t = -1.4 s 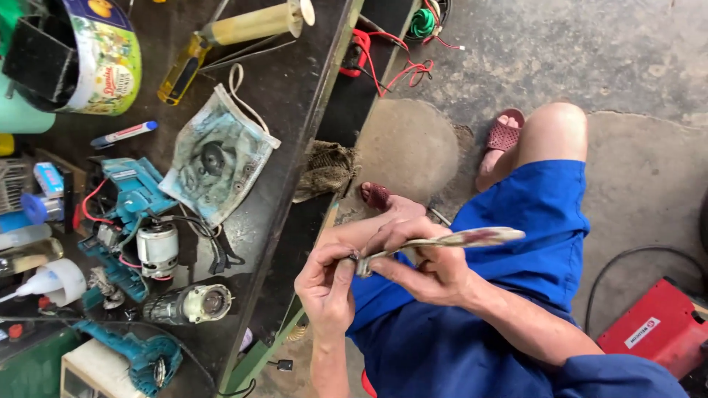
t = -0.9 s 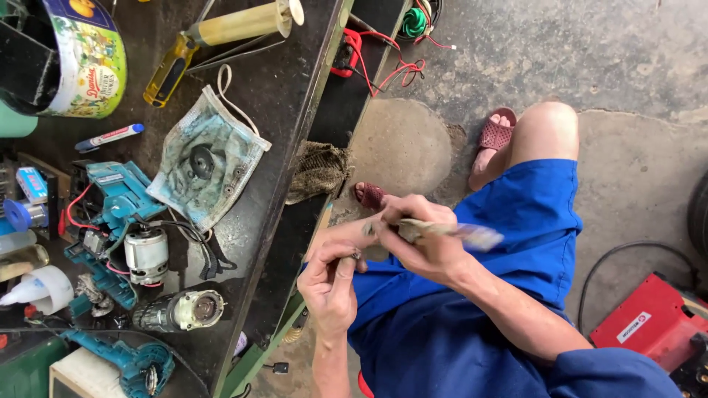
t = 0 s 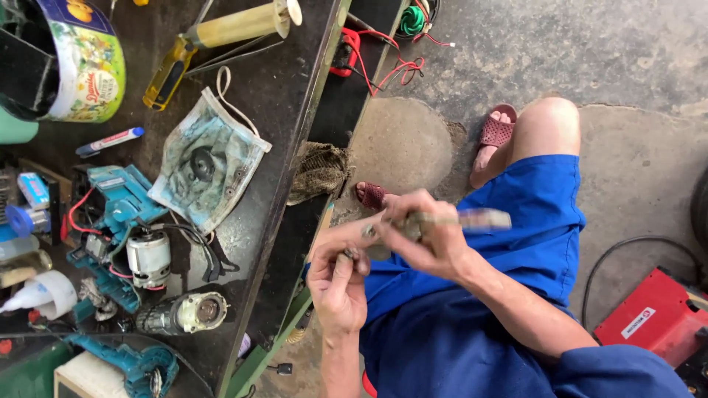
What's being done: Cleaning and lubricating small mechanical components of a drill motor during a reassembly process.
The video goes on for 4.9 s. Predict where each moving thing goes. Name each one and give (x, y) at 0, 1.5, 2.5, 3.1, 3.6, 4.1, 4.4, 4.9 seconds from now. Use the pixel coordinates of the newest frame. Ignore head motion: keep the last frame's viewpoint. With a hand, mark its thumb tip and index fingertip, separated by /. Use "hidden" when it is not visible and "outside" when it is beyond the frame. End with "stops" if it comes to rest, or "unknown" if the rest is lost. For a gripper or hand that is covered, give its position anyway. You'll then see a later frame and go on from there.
worn cleaning brush: (440, 222) (432, 236) (420, 241) (421, 239) (409, 143) outside (109, 39) (109, 39)
small metal planet gear: (351, 254) (351, 257) (348, 259) (352, 256) (335, 267) (296, 311) (292, 311) (331, 290)
left hand: (347, 255)/(348, 246) (345, 257)/(347, 253) (346, 262)/(346, 256) (347, 258)/(349, 247) (333, 266)/(337, 260) (293, 313)/(300, 310) (293, 315)/(294, 309) (336, 288)/(329, 290)
right hand: (375, 228)/(391, 225) (363, 250)/(378, 243) (366, 239)/(382, 236) (368, 242)/(382, 242) (431, 137)/(432, 130) outside outside (339, 312)/(322, 292)

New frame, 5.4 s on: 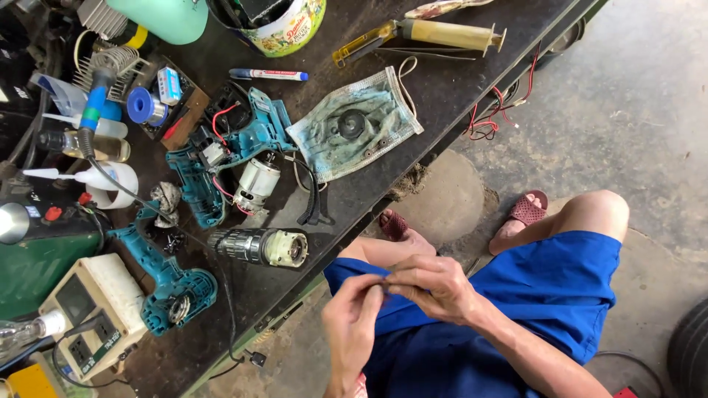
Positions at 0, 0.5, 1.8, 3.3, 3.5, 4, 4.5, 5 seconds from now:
drill gearbox with chuck: (260, 247) (282, 248) (389, 327) (391, 334) (391, 335) (390, 331) (384, 331) (373, 316)
small metal planet gear: (384, 284) (382, 282) (417, 322) (416, 321) (416, 322) (411, 319) hidden hidden
left hand: (374, 288)/(380, 285) (328, 266)/(294, 227) (423, 314)/(402, 301) (400, 312)/(397, 305) (409, 315)/(397, 307) (402, 307)/(393, 302) (412, 317)/(394, 305) (401, 303)/(380, 298)
right hand: (394, 289)/(389, 280) (387, 283)/(380, 278) (421, 326)/(415, 321) (416, 322)/(425, 313) (417, 323)/(425, 317) (414, 315)/(412, 312) (419, 311)/(414, 309) (396, 172)/(397, 165)

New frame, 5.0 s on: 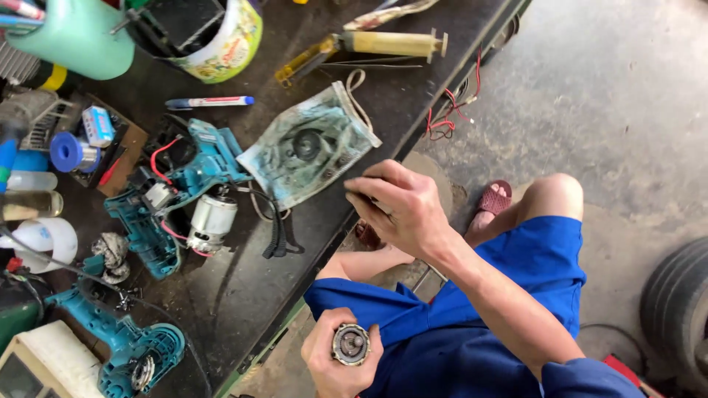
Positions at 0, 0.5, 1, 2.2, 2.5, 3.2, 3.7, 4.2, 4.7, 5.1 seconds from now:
drill gearbox with chuck: (350, 344) (349, 340) (343, 349) (374, 365) (376, 360) (361, 348) (360, 343) (384, 347) (387, 345) (390, 341)
small metal planet gear: (329, 174) (327, 174) (376, 249) (387, 335) (387, 334) (385, 325) (391, 327) (399, 317) (398, 328) (398, 331)
left hand: (376, 325)/(353, 324) (373, 325)/(352, 325) (368, 327)/(347, 328) (395, 335)/(380, 336) (395, 330)/(380, 330) (379, 340)/(364, 322) (383, 332)/(374, 322) (395, 322)/(389, 318) (390, 322)/(389, 315) (393, 320)/(389, 312)
right hand: (350, 194)/(349, 187) (328, 176)/(328, 171) (377, 229)/(376, 239) (393, 328)/(383, 337) (393, 334)/(385, 336) (392, 323)/(375, 327) (395, 334)/(383, 329) (403, 319)/(398, 321) (398, 333)/(396, 325) (401, 340)/(394, 327)

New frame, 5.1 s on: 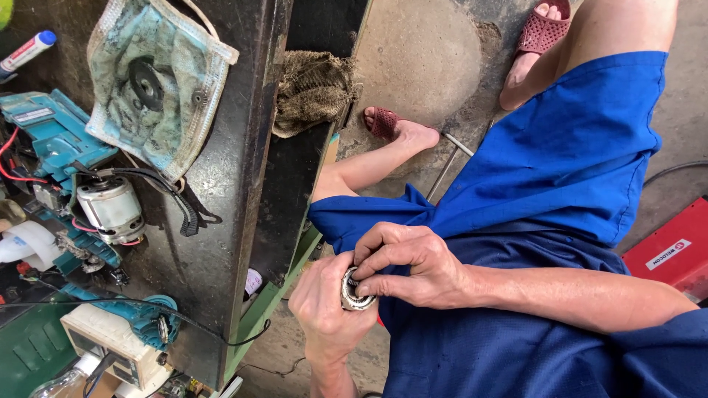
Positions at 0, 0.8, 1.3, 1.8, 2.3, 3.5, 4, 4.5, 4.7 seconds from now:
drill gearbox with chuck: (355, 289) (355, 285) (347, 282) (330, 283) (285, 317) (315, 335) (315, 311) (328, 309) (328, 309)
small metal planet gear: (199, 97) (199, 97) (201, 98) (203, 98) hidden (345, 289) (344, 285) (343, 280) (343, 279)
left hand: (359, 262)/(351, 256) (347, 264)/(350, 254) (357, 267)/(345, 254) (349, 266)/(330, 259) (308, 283)/(294, 286) (347, 295)/(316, 304) (335, 288)/(311, 285) (338, 295)/(318, 281) (342, 293)/(319, 282)
right hand: (361, 292)/(353, 277) (372, 295)/(354, 280) (354, 280)/(346, 268) (194, 111)/(181, 97) (230, 167)/(256, 174) (358, 285)/(345, 291) (353, 293)/(342, 275) (355, 283)/(339, 269) (355, 281)/(338, 267)

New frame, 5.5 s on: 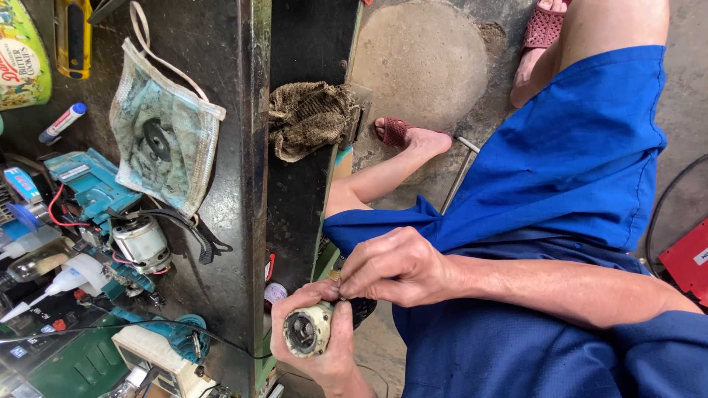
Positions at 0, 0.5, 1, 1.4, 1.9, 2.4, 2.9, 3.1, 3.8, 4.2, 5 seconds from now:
drill gearbox with chuck: (316, 325) (316, 337) (320, 337) (342, 328) (342, 325) (340, 326) (333, 326) (338, 325) (346, 319) (342, 308) (352, 305)
small metal planet gear: (342, 296) (347, 298) (349, 292) (348, 281) (350, 277) (350, 278) (346, 280) (348, 278) (360, 278) (361, 273) (355, 312)
left hand: (343, 302)/(320, 298) (346, 303)/(318, 311) (347, 297)/(321, 310) (352, 285)/(337, 297) (352, 281)/(337, 293) (350, 282)/(336, 296) (347, 283)/(331, 297) (349, 283)/(336, 296) (366, 279)/(350, 284) (361, 280)/(340, 269) (353, 285)/(346, 264)
right hand: (357, 297)/(342, 292) (359, 297)/(351, 292) (353, 292)/(347, 287) (352, 281)/(348, 278) (351, 278)/(347, 274) (351, 280)/(344, 272) (352, 282)/(347, 279) (350, 280)/(350, 280) (363, 277)/(350, 282) (362, 274)/(360, 272) (360, 313)/(355, 309)

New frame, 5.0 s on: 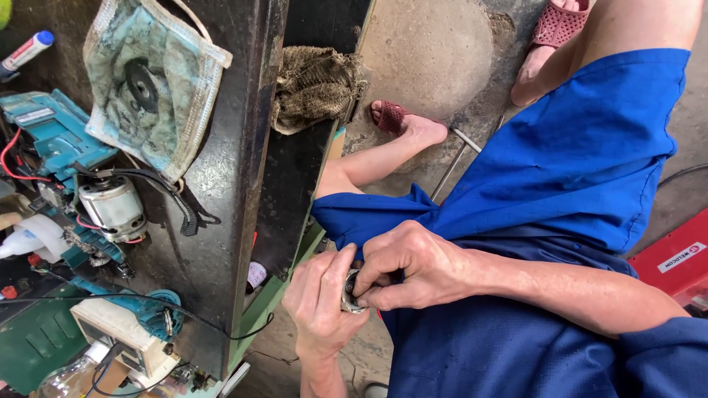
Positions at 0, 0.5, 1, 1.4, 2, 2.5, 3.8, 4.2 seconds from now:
drill gearbox with chuck: (353, 291) (347, 290) (300, 283) (302, 282) (290, 306) (324, 275) (368, 264) (370, 267)
grease syringe: hidden hidden outside outside outside (450, 141) (431, 288) (426, 290)
left hand: (355, 270)/(349, 248) (357, 277)/(344, 250) (326, 258)/(305, 256) (325, 262)/(310, 251) (307, 285)/(300, 283) (326, 265)/(314, 251) (366, 244)/(359, 234) (367, 243)/(361, 235)
right hand: (361, 299)/(356, 296) (354, 295)/(367, 283) (340, 301)/(312, 242) (325, 281)/(305, 245) outside (447, 202)/(509, 179) (431, 314)/(493, 298) (423, 320)/(488, 300)

